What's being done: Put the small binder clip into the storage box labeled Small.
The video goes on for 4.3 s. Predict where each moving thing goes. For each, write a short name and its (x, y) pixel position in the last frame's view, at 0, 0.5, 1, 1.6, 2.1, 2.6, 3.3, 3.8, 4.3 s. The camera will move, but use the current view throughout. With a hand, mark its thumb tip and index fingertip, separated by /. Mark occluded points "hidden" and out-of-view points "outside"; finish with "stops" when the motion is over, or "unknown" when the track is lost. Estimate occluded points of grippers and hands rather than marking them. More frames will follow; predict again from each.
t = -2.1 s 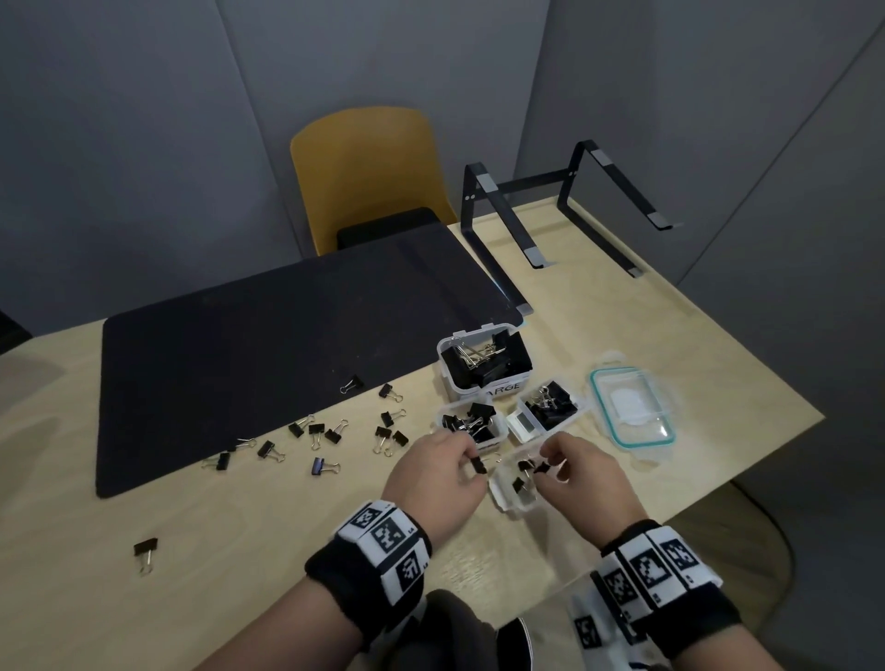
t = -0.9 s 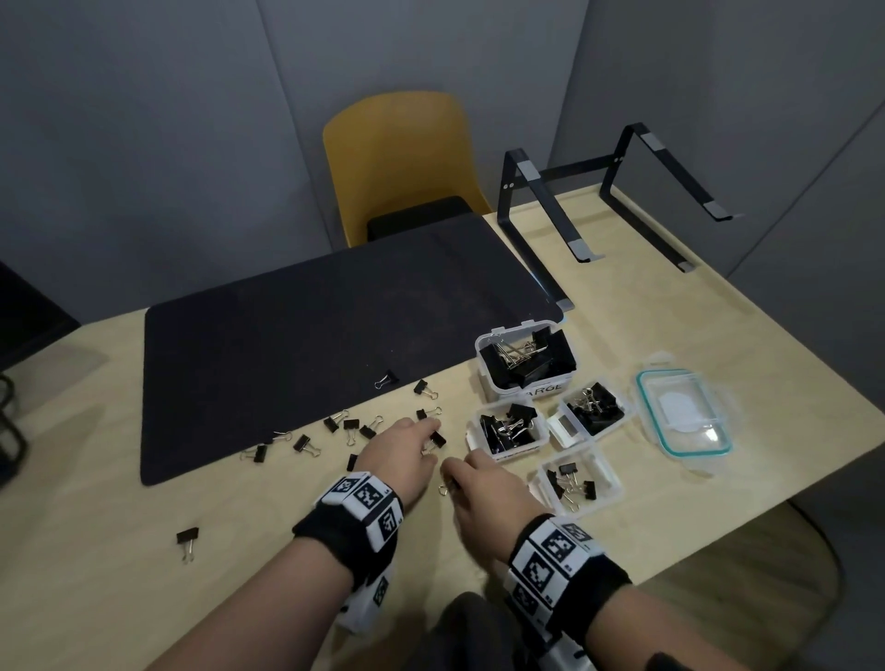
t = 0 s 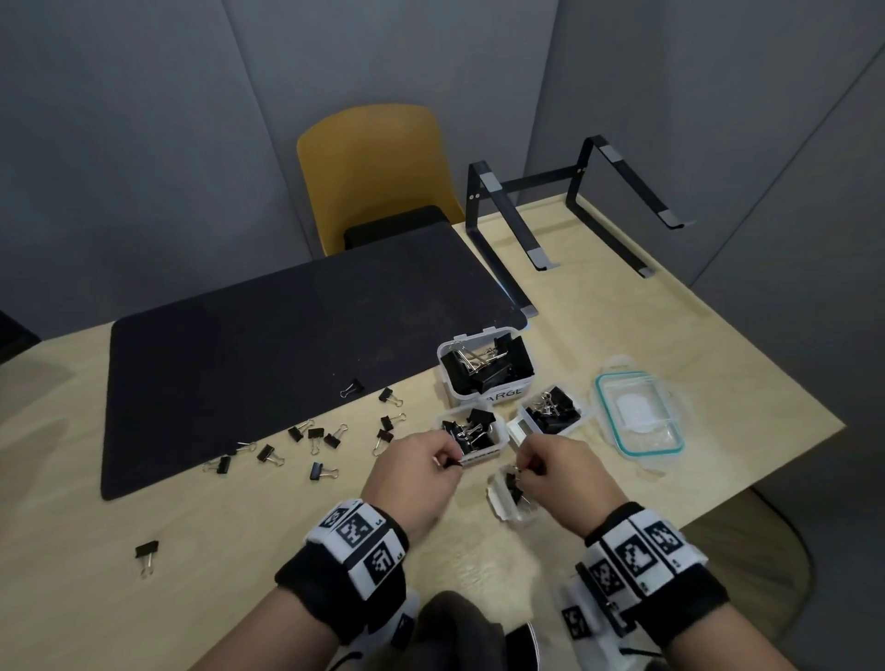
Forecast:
small black binder clip: (520, 473) (568, 466) hidden hidden hidden hidden hidden hidden hidden
small black binder clip: (383, 439) (383, 439) (383, 439) (375, 459) (408, 481) (548, 463) hidden hidden hidden
small blue-black binder clip: (321, 472) (321, 472) (325, 474) (331, 478) (365, 481) (470, 481) hidden hidden hidden
small black binder clip: (335, 439) (335, 439) (335, 439) (335, 439) (335, 439) (335, 439) (335, 439) (340, 435) (347, 456)
left hand: (457, 460)/(467, 457) (512, 474)/(516, 455) (360, 460)/(368, 442) (317, 474)/(330, 463) (365, 482)/(364, 473) (472, 482)/(474, 469) (419, 445)/(426, 436) (341, 447)/(339, 426) (341, 450)/(340, 450)
right hand: (526, 469)/(519, 470) (553, 468)/(548, 465) (430, 473)/(418, 458) (388, 467)/(374, 451) (408, 480)/(415, 473) (543, 465)/(547, 462) (493, 444)/(482, 444) (383, 463)/(376, 424) (394, 450)/(389, 442)

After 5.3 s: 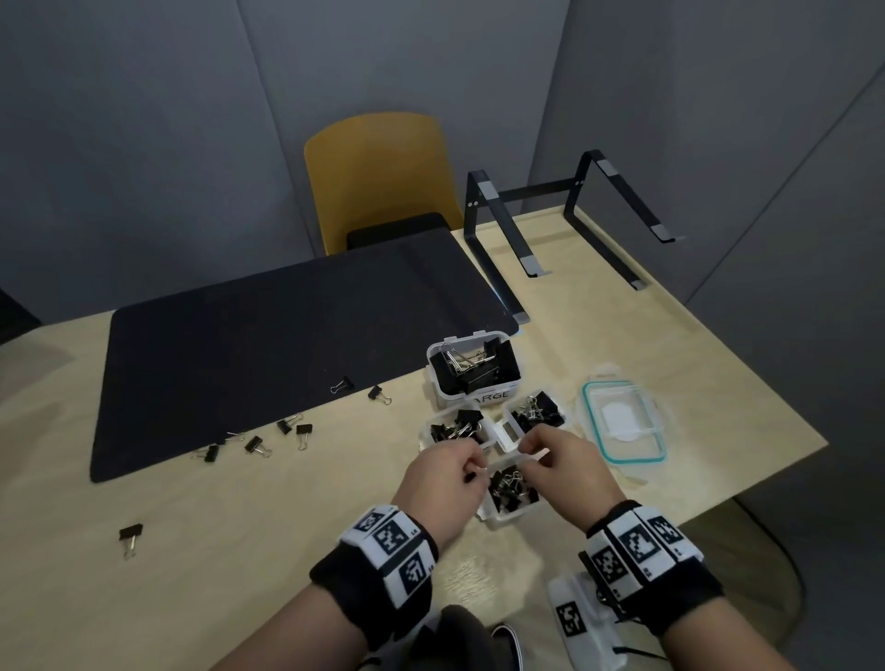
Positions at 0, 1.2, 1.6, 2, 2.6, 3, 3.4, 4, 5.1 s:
small black binder clip: (378, 394) (372, 390) (395, 399) (424, 410) (544, 451) hidden hidden hidden hidden
small black binder clip: (342, 385) (347, 385) (341, 389) (370, 399) (506, 467) hidden hidden hidden hidden
small black binder clip: (303, 432) (303, 432) (303, 432) (303, 432) (303, 432) (303, 432) (303, 432) hidden (531, 457)
small black binder clip: (286, 426) (286, 426) (286, 426) (286, 426) (286, 426) (286, 426) (286, 426) (268, 423) (475, 479)
left hand: (487, 467)/(492, 464) (336, 392)/(355, 373) (334, 391)/(342, 386) (373, 400)/(372, 401) (508, 469)/(509, 466) (406, 453)/(409, 448) (279, 428)/(277, 416) (265, 425)/(261, 416) (478, 476)/(479, 462)
right hand: (522, 460)/(519, 456) (378, 393)/(373, 380) (372, 397)/(373, 395) (418, 413)/(417, 404) (530, 459)/(529, 451) (454, 453)/(453, 447) (347, 460)/(346, 446) (307, 428)/(307, 422) (526, 459)/(527, 452)

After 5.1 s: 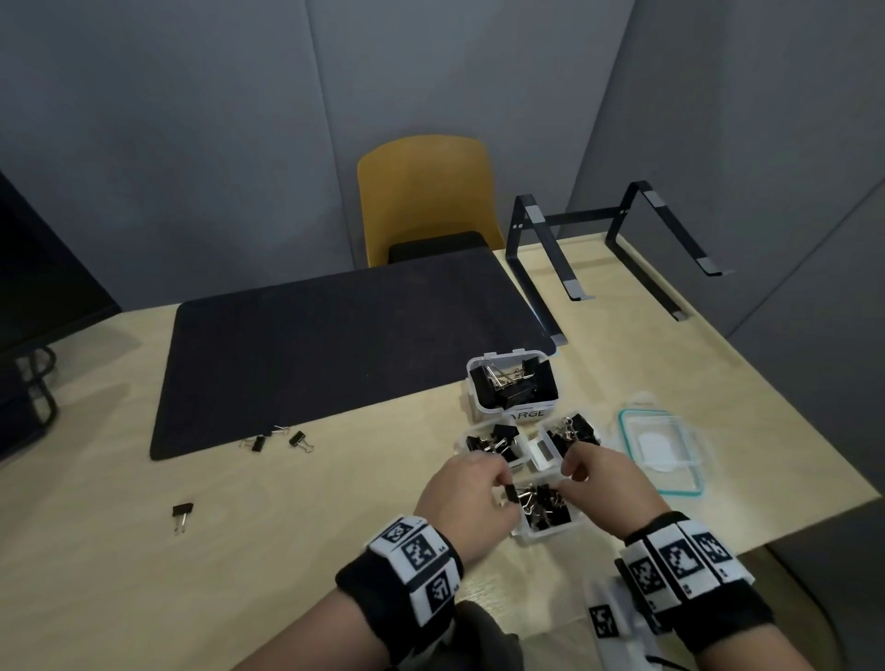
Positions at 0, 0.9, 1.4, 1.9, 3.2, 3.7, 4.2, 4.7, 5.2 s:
small black binder clip: (257, 443) (268, 440) (274, 438) (285, 445) hidden hidden hidden hidden hidden
small black binder clip: (279, 429) (279, 429) (279, 429) (279, 429) (279, 429) (279, 429) (279, 429) (306, 451) (334, 475)
small black binder clip: (182, 513) (182, 513) (182, 513) (182, 513) (182, 513) (182, 513) (215, 500) (248, 486) (280, 473)
left hand: (514, 490)/(515, 476) (286, 451)/(289, 424) (268, 433)/(268, 430) (290, 443)/(288, 445) (504, 486)/(508, 470) (263, 483)/(260, 457) (195, 501)/(202, 479) (205, 489)/(223, 476) (274, 479)/(289, 469)
right hand: (562, 479)/(563, 472) (372, 475)/(368, 467) (310, 458)/(304, 431) (335, 458)/(343, 448) (543, 475)/(541, 479) (374, 474)/(370, 472) (303, 474)/(301, 462) (274, 476)/(264, 467) (328, 474)/(331, 467)

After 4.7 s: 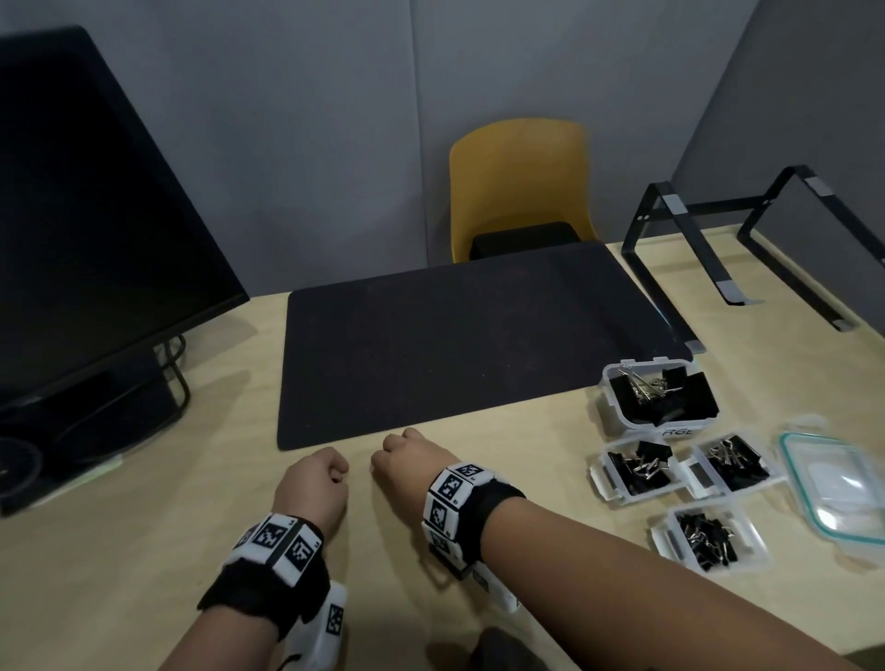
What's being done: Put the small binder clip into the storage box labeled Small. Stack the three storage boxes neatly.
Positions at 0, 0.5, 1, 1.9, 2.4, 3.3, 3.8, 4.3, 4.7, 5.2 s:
small black binder clip: (412, 465) (461, 483) (655, 517) (770, 525) hidden hidden hidden hidden hidden hidden
small black binder clip: (374, 485) (407, 475) (576, 497) (717, 528) hidden hidden hidden hidden hidden hidden
left hand: (333, 485)/(349, 473) (401, 481)/(418, 473) (571, 500)/(589, 490) (742, 513)/(736, 497) (652, 502)/(616, 430) (629, 475)/(627, 452) (619, 457)/(620, 438) (631, 480)/(628, 444) (632, 479)/(641, 439) (633, 478)/(640, 446)
right hand: (400, 478)/(387, 467) (462, 482)/(461, 474) (654, 518)/(647, 507) (760, 527)/(752, 521) (728, 488)/(721, 485) (678, 460)/(656, 457) (661, 461)/(642, 448) (738, 464)/(699, 438) (739, 491)/(701, 425) (762, 481)/(725, 406)

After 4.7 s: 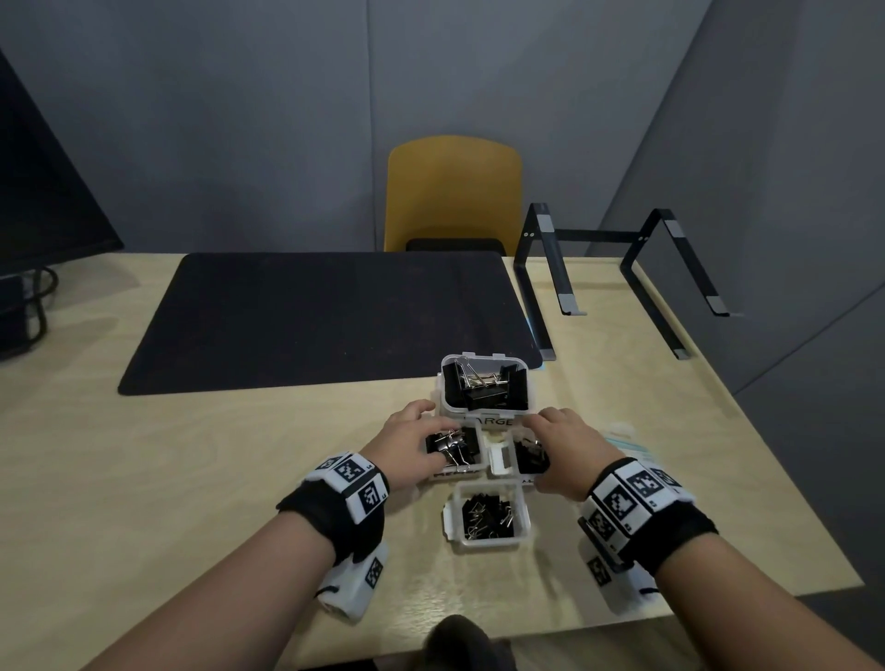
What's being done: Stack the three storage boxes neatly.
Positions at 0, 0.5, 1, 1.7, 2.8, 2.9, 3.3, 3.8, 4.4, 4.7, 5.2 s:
white storage box labeled Medium: (524, 454) (534, 437) (515, 436) (469, 431) (451, 450) (452, 449) (485, 396) (490, 397) (494, 405) (485, 407) (453, 434)
white storage box with bold label: (455, 448) (456, 448) (453, 450) (449, 465) (454, 484) (455, 484) (458, 459) (458, 459) (458, 459) (458, 459) (456, 473)
left hand: (439, 456)/(461, 422) (442, 456)/(459, 429) (453, 452)/(458, 427) (445, 496)/(441, 419) (438, 508)/(447, 452) (439, 505)/(448, 448) (459, 487)/(445, 414) (467, 503)/(477, 447) (460, 500)/(474, 444) (456, 495)/(447, 414) (446, 495)/(446, 441)
right hand: (529, 476)/(515, 416) (532, 462)/(525, 396) (508, 460)/(512, 402) (465, 459)/(467, 403) (453, 479)/(436, 410) (453, 474)/(438, 406) (475, 426)/(476, 359) (479, 426)/(485, 361) (485, 433)/(492, 372) (477, 434)/(482, 374) (454, 463)/(447, 394)

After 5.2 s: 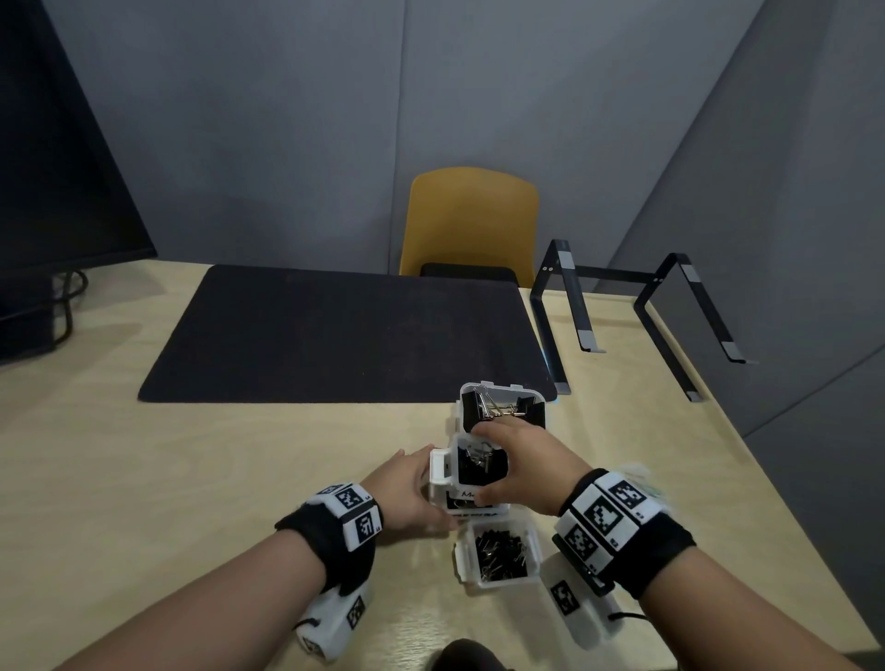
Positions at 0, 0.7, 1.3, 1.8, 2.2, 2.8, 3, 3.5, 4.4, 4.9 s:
left hand: (461, 526)/(462, 470) (460, 530)/(453, 491) (440, 524)/(454, 476) (435, 493)/(460, 459) (433, 454)/(442, 461) (505, 502)/(493, 432) (505, 503)/(498, 438) (505, 506)/(502, 448) (470, 476)/(493, 459) (482, 484)/(498, 460)
right hand: (473, 494)/(468, 423) (471, 502)/(459, 428) (469, 503)/(459, 429) (466, 504)/(460, 429) (479, 475)/(485, 420) (504, 457)/(502, 472) (507, 462)/(516, 474) (506, 462)/(519, 475) (517, 485)/(527, 463) (511, 586)/(503, 494)

